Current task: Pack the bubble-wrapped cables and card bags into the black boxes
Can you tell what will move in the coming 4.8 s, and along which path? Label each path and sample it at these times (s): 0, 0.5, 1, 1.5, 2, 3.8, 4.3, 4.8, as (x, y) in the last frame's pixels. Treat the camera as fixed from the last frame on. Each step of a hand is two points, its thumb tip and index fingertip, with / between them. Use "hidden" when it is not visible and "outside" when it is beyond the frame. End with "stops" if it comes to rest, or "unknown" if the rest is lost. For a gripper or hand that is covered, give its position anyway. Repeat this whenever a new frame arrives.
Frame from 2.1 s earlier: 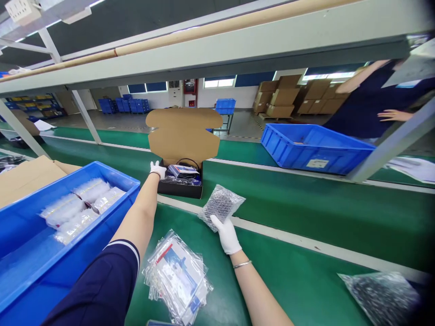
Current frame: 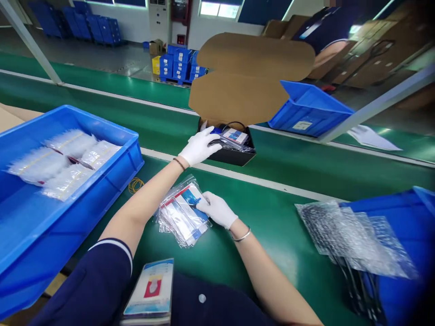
card bag: (187, 199) (239, 181) (218, 169) (223, 195) (231, 196) (220, 163) (214, 157) (209, 152)
bubble-wrapped cable: hidden (349, 236) (327, 229) (227, 166) (231, 170) (218, 173) (287, 168) (300, 168)
left hand: (220, 148)/(220, 139) (231, 178)/(233, 179) (217, 173)/(221, 170) (214, 157)/(217, 159) (226, 167)/(220, 173) (210, 174)/(207, 176) unknown
right hand: (196, 208)/(199, 203) (274, 199)/(273, 199) (311, 221)/(328, 205) (229, 183)/(223, 161) (228, 173)/(237, 179) (208, 188)/(215, 169) (249, 170)/(242, 154) (255, 169)/(251, 153)

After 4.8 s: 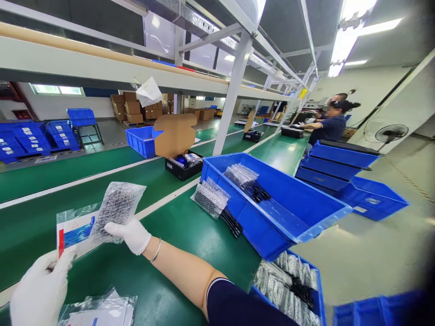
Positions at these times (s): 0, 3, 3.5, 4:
bubble-wrapped cable: (117, 211) (130, 211) (130, 212) (133, 209)
right hand: (105, 227)/(104, 210) (125, 216)/(122, 215) (125, 216)/(122, 215) (127, 214)/(126, 215)

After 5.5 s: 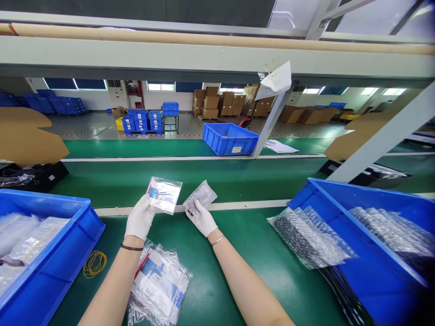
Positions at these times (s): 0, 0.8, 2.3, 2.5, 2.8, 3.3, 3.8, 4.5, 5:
card bag: (164, 195) (164, 196) (177, 210) (177, 210) (181, 201) (128, 195) (111, 161) (132, 170) (142, 171)
bubble-wrapped cable: (200, 197) (196, 200) (194, 202) (194, 201) (198, 200) (190, 201) (190, 200) (191, 199) (193, 198)
left hand: (149, 200)/(150, 193) (152, 201)/(150, 195) (170, 208)/(162, 221) (170, 208)/(164, 221) (179, 211)/(178, 204) (125, 196)/(128, 196) (117, 161)/(114, 161) (149, 167)/(141, 167) (135, 173)/(128, 179)
right hand: (195, 200)/(194, 198) (194, 206)/(187, 202) (191, 211)/(187, 202) (192, 210)/(188, 202) (195, 205)/(190, 199) (189, 208)/(186, 202) (189, 207)/(184, 204) stops

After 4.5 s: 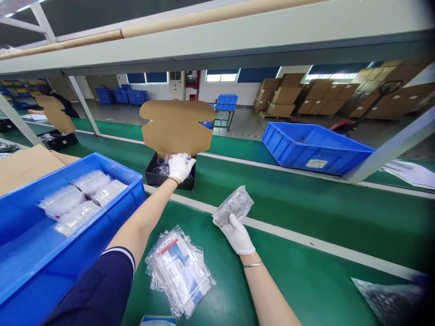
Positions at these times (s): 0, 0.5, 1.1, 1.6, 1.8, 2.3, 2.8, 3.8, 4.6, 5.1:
card bag: (181, 159) (190, 163) stops
bubble-wrapped cable: (233, 206) (235, 205) (174, 161) (178, 165) (180, 166) (192, 169) (257, 189) stops
card bag: (182, 271) (182, 271) (182, 271) (182, 271) (182, 271) (182, 271) (182, 271) (216, 226) (211, 243) (225, 248)
bubble-wrapped cable: hidden hidden hidden hidden hidden hidden (395, 321) outside (217, 227) (218, 217)
left hand: (194, 160)/(185, 158) (179, 162)/(172, 167) (191, 189)/(183, 179) (196, 187)/(195, 185) (201, 189)/(200, 186) unknown
right hand: (230, 213)/(224, 208) (230, 211)/(224, 209) (185, 166)/(188, 163) (187, 169)/(190, 166) (189, 171)/(193, 168) (197, 181)/(199, 167) (203, 207)/(205, 209) (333, 281)/(343, 279) (217, 254)/(219, 217) (222, 220)/(227, 225)

